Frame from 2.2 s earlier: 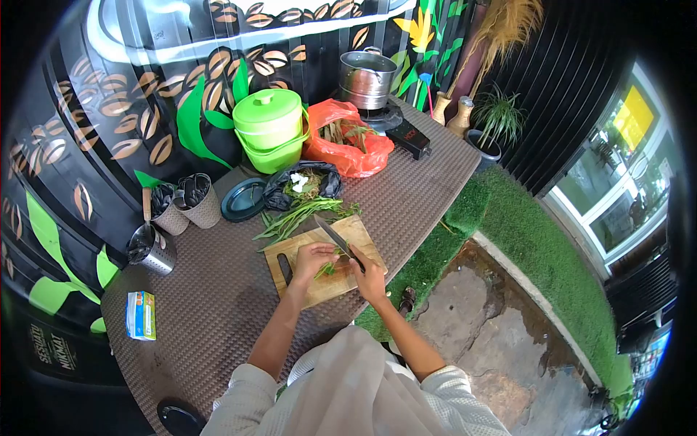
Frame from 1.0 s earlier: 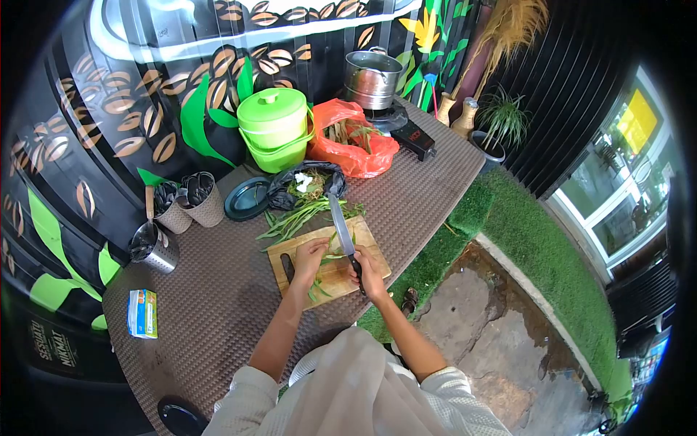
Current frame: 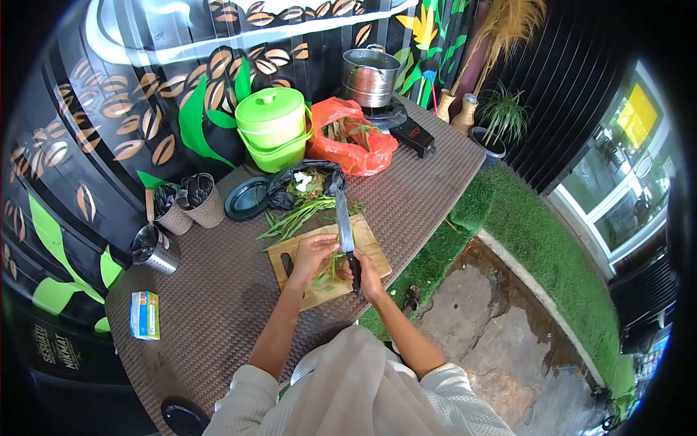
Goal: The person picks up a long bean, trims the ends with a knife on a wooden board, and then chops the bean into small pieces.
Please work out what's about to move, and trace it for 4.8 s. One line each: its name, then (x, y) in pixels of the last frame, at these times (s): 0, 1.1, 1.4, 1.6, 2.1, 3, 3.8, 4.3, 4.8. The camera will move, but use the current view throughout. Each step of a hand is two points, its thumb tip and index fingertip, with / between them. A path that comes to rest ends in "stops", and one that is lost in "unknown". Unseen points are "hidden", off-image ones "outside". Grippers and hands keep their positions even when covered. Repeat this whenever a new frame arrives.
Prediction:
black-handled kitchen knife: (347, 239) (353, 238) (335, 241) (329, 237) (321, 244) (339, 236) (339, 235) stops
long green vegetable stalk: (332, 262) (329, 262) (314, 254) (312, 256) (313, 255) (338, 259) (326, 248) (325, 241) (334, 238)
left hand: (337, 244)/(337, 235) (328, 245)/(332, 240) (310, 231)/(314, 226) (308, 232)/(312, 228) (312, 240)/(315, 236) (332, 242)/(333, 238) (324, 229)/(322, 226) (324, 229)/(316, 228) (332, 234)/(324, 232)
right hand: (356, 250)/(343, 251) (352, 239)/(351, 228) (342, 252)/(345, 260) (333, 257)/(339, 259) (328, 260)/(333, 257) (352, 249)/(343, 258) (349, 239)/(349, 249) (349, 245)/(340, 252) (348, 246)/(341, 242)

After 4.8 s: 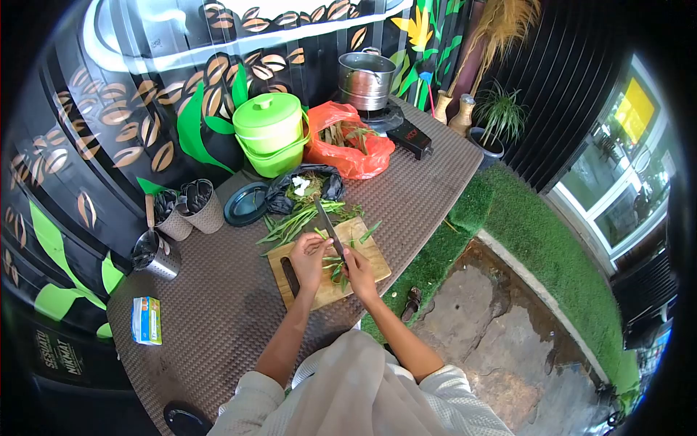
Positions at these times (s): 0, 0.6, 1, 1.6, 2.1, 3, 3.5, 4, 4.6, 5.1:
black-handled kitchen knife: (333, 235) (340, 255) (343, 246) (340, 252) (347, 249) (339, 241) (347, 252) (358, 227) (336, 239) (334, 239)
long green vegetable stalk: (332, 241) (328, 249) (319, 246) (317, 242) (315, 237) (323, 250) (326, 245) (309, 237) (319, 237) (321, 243)
left hand: (330, 238)/(323, 235) (319, 230)/(315, 225) (310, 229)/(304, 226) (313, 231)/(306, 224) (326, 237)/(321, 225) (333, 247)/(332, 240) (329, 246)/(331, 242) (319, 240)/(319, 235) (328, 242)/(326, 236) (330, 245)/(326, 242)
right hand: (346, 249)/(340, 245) (351, 250)/(343, 259) (357, 247)/(348, 258) (350, 255)/(345, 268) (358, 251)/(354, 265) (352, 250)/(342, 249) (346, 250)/(348, 245) (366, 240)/(369, 239) (349, 249)/(343, 251) (344, 250)/(340, 251)

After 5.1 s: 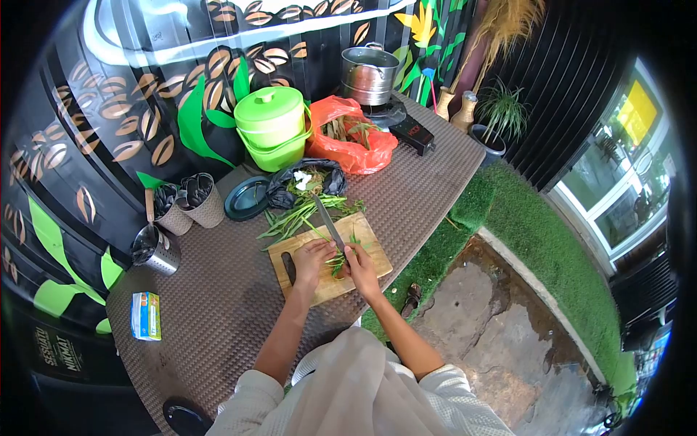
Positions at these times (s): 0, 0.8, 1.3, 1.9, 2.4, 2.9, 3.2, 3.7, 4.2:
black-handled kitchen knife: (335, 234) (338, 237) (336, 236) (337, 237) (344, 241) (370, 267) (331, 271) (352, 268) (350, 255)
long green vegetable stalk: (322, 239) (316, 234) (311, 238) (323, 244) (318, 258) (321, 272) (312, 269) (326, 269) (338, 268)
small pile of green leaf trimmings: (338, 262) (338, 262) (338, 262) (338, 262) (338, 262) (338, 262) (320, 274) (290, 286) (290, 286)
left hand: (332, 240)/(328, 238) (327, 237)/(322, 236) (322, 237)/(318, 235) (334, 243)/(331, 241) (328, 269)/(319, 258) (325, 283)/(319, 278) (317, 280)/(312, 276) (326, 281)/(322, 273) (337, 284)/(335, 273)
right hand: (346, 246)/(342, 246) (348, 246)/(350, 245) (351, 246)/(346, 246) (345, 250)/(341, 241) (348, 262)/(356, 264) (372, 283)/(377, 274) (342, 286)/(346, 276) (343, 279)/(347, 286) (339, 269)/(341, 273)

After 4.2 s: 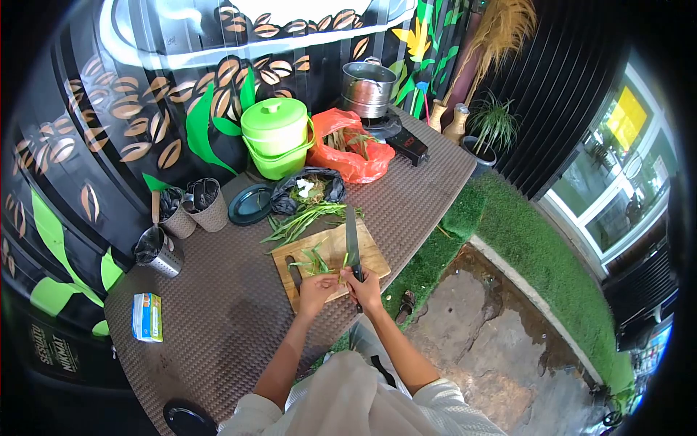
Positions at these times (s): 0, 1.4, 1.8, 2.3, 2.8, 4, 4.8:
long green vegetable stalk: (342, 267) (348, 249) (346, 250) (344, 251) (342, 253) (354, 256) (354, 258)
left hand: (341, 283)/(338, 273) (345, 250)/(348, 242) (345, 249)/(348, 243) (348, 249)/(329, 240) (348, 251)/(329, 243) (348, 255)/(353, 248) (346, 253)/(349, 249)
right hand: (344, 268)/(345, 271) (372, 252)/(361, 264) (371, 255)/(362, 270) (370, 259)/(367, 278) (365, 263)/(353, 265) (372, 264)/(362, 274) (375, 265)/(371, 281)

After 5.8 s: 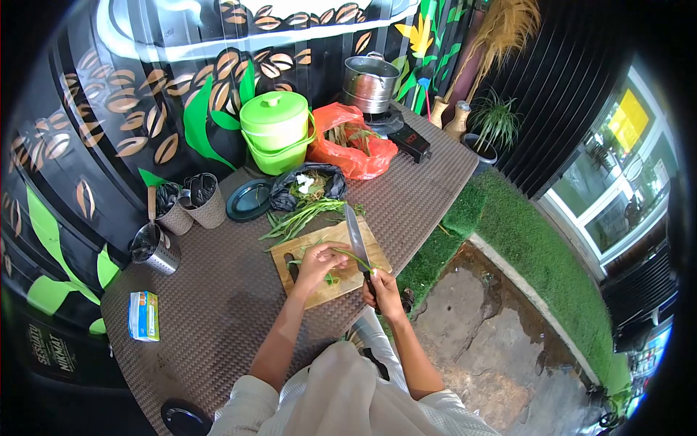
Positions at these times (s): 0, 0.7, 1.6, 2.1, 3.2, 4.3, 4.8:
black-handled kitchen knife: (360, 254) (360, 256) (357, 253) (355, 253) (353, 250) (367, 252) (368, 269)
long green vegetable stalk: (353, 255) (354, 259) (356, 265) (361, 279) (357, 270) (343, 259) (355, 262)
left hand: (345, 254)/(348, 247) (346, 256)/(350, 253) (342, 252)/(346, 249) (346, 254)/(351, 252) (348, 255)/(355, 252) (331, 250)/(329, 238) (358, 261)/(358, 258)
right hand: (373, 267)/(368, 281) (371, 270)/(365, 282) (367, 267)/(357, 271) (364, 270)/(356, 256) (359, 267)/(357, 251) (372, 257)/(370, 263) (372, 287)/(380, 272)

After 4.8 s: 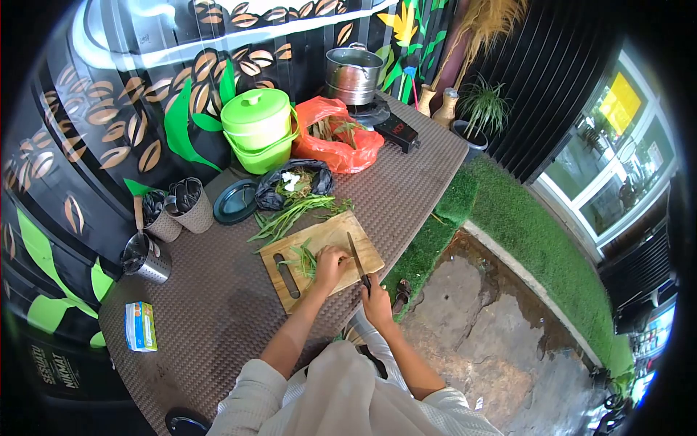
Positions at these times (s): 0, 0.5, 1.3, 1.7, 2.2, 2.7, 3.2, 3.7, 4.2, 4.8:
black-handled kitchen knife: (359, 266) (357, 257) (353, 250) (352, 255) (349, 247) (348, 248) (346, 254) stops
right hand: (364, 284)/(371, 269) (362, 275)/(371, 270) (357, 272)/(365, 261) (354, 277)/(364, 266) (352, 270)/(361, 263) (351, 269)/(359, 263) (346, 278)/(357, 271) (349, 278)/(358, 271) (346, 280)/(356, 269) (342, 277)/(353, 265)

